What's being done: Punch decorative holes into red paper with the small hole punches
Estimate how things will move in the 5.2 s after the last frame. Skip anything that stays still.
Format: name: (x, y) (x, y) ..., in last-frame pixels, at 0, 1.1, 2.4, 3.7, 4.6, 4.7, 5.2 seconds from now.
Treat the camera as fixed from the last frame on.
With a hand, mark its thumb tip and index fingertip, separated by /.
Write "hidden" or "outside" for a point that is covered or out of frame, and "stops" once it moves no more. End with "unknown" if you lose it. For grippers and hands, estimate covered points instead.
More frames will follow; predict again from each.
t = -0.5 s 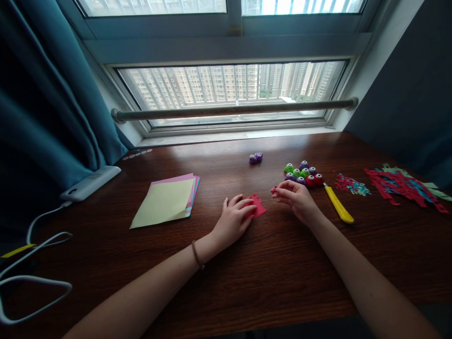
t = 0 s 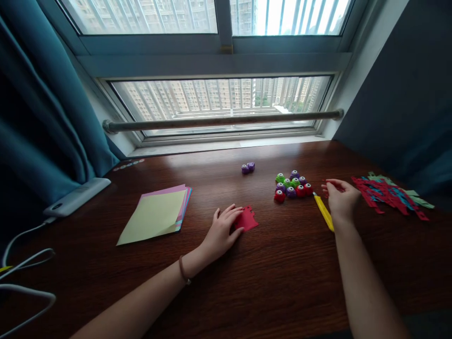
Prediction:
red paper piece: (246, 219) (246, 220) (247, 220) (246, 221) (234, 220) (235, 219) (234, 216)
tiny red paper cutout: (327, 182) (358, 186) hidden hidden hidden hidden hidden
left hand: (241, 229)/(245, 213) (240, 227)/(244, 214) (241, 228)/(246, 215) (240, 230)/(245, 215) (233, 219)/(237, 207) (230, 215)/(237, 210) (231, 215)/(232, 209)
right hand: (326, 184)/(327, 181) (362, 190)/(363, 186) (366, 186)/(369, 186) unknown

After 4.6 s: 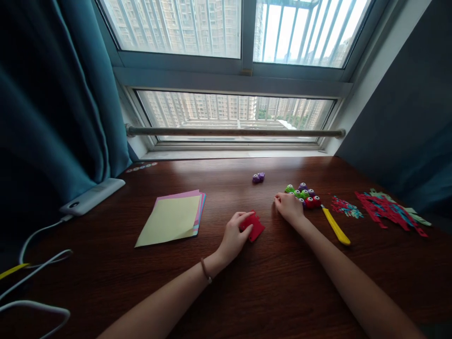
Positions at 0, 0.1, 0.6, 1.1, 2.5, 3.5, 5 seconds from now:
red paper piece: (252, 226) (253, 225) (251, 222) (251, 221) (258, 222) (259, 226) (263, 233)
small purple hole punch: (256, 178) (256, 178) (255, 181) (273, 214) (271, 216) (268, 220) (268, 226)
left hand: (251, 225)/(255, 213) (248, 221)/(254, 217) (249, 221)/(249, 215) (250, 221)/(250, 219) (255, 226)/(249, 209) (255, 228)/(254, 215) (273, 248)/(270, 220)
right hand: (276, 198)/(276, 200) (273, 192)/(274, 195) (256, 183)/(254, 180) (273, 220)/(271, 206) (272, 222)/(269, 211) (270, 224)/(267, 215) (267, 197)/(264, 194)

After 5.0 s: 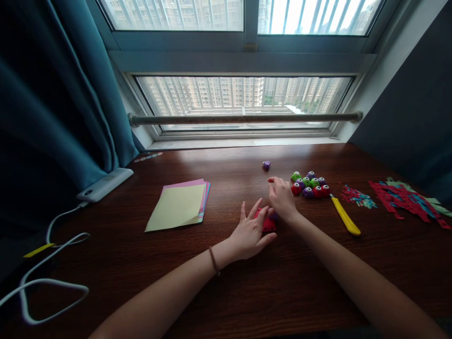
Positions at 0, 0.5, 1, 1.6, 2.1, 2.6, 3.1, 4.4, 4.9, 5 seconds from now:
small purple hole punch: (273, 215) hidden hidden (275, 213) (291, 196) (288, 199) (290, 204) (323, 188) (297, 199) (297, 200)
left hand: (277, 236)/(275, 208) (277, 236)/(273, 210) (277, 237)/(273, 210) (269, 228)/(277, 208) (263, 226)/(271, 204) stops
right hand: (272, 185)/(269, 182) (267, 189)/(267, 187) (267, 188)/(267, 189) (275, 216)/(273, 207) (290, 195)/(288, 196) (289, 194)/(288, 198) (279, 205)/(281, 205) (316, 189)/(317, 182) (296, 203)/(296, 198) (297, 203)/(297, 197)

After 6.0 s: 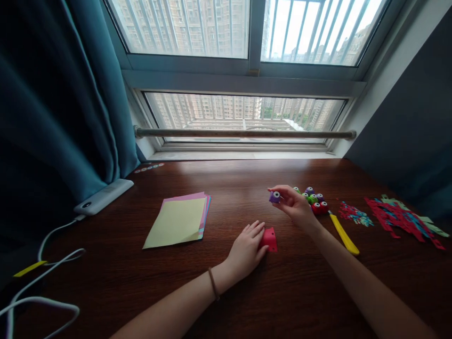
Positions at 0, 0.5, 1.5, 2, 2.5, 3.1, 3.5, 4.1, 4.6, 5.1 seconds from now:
small purple hole punch: (275, 197) (289, 225) (289, 223) (282, 235) (281, 236) (281, 239) (278, 237) stops
left hand: (267, 248)/(269, 228) (266, 245)/(270, 229) (268, 247)/(270, 230) (268, 246)/(268, 232) (269, 247)/(268, 232) (269, 248)/(267, 230) (270, 249)/(266, 228) (270, 249)/(267, 228) (276, 256)/(272, 223) (280, 264)/(278, 232)
right hand: (274, 202)/(272, 190) (286, 234)/(286, 217) (291, 230)/(288, 219) (286, 242)/(277, 231) (287, 243)/(279, 231) (284, 246)/(278, 236) (281, 245)/(276, 233) (281, 243)/(274, 236) (282, 238)/(278, 224) (274, 208)/(271, 203)

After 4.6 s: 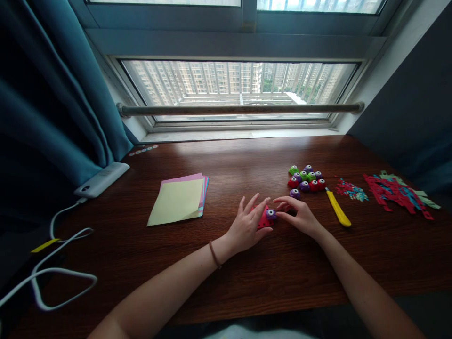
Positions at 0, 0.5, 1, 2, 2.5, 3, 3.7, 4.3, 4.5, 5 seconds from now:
small purple hole punch: (270, 215) (273, 216) (272, 217) (271, 218) (281, 203) (287, 193) stops
left hand: (272, 230)/(268, 201) (275, 236)/(274, 209) (276, 238)/(272, 209) (271, 234)/(275, 209) (260, 222)/(270, 206) (259, 223)/(269, 206) (264, 224)/(265, 202) (261, 218)/(255, 212) (262, 218)/(257, 213) (263, 217)/(263, 219)
right hand: (278, 214)/(275, 202) (271, 187)/(268, 183) (269, 189)/(267, 183) (271, 200)/(268, 193) (280, 207)/(278, 200) (280, 202)/(281, 197) (326, 182)/(329, 183) (271, 215)/(268, 208) (267, 217)/(263, 212) (266, 220)/(265, 218)

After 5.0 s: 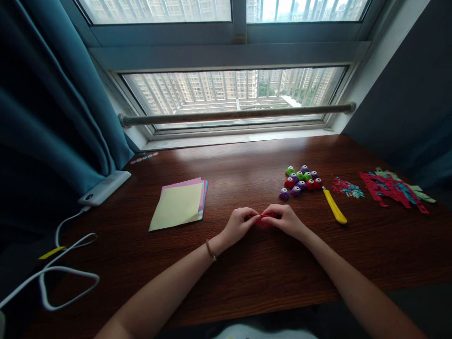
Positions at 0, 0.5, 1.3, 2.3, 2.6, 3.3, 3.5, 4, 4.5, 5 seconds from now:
red paper piece: (262, 220) (264, 217) (254, 207) (257, 209) (257, 211) (255, 210) (256, 212) (255, 211) stops
small purple hole punch: (295, 191) (295, 191) (297, 192) (269, 205) (267, 211) (263, 208) stops
left hand: (260, 217)/(261, 220) (256, 209)/(258, 214) (253, 208)/(253, 207) (254, 209)/(251, 208) (256, 210)/(252, 210) (254, 210)/(249, 212) (255, 211)/(249, 213) (253, 210)/(249, 211) (254, 211)/(249, 212) (252, 207)/(248, 209)
right hand: (263, 220)/(262, 218) (266, 213)/(263, 214) (296, 193)/(294, 187) (276, 206)/(273, 202) (269, 210)/(267, 205) (268, 216)/(266, 204) (268, 215)/(266, 204) (267, 216)/(267, 208) (267, 210)/(267, 211) (268, 213)/(266, 204)

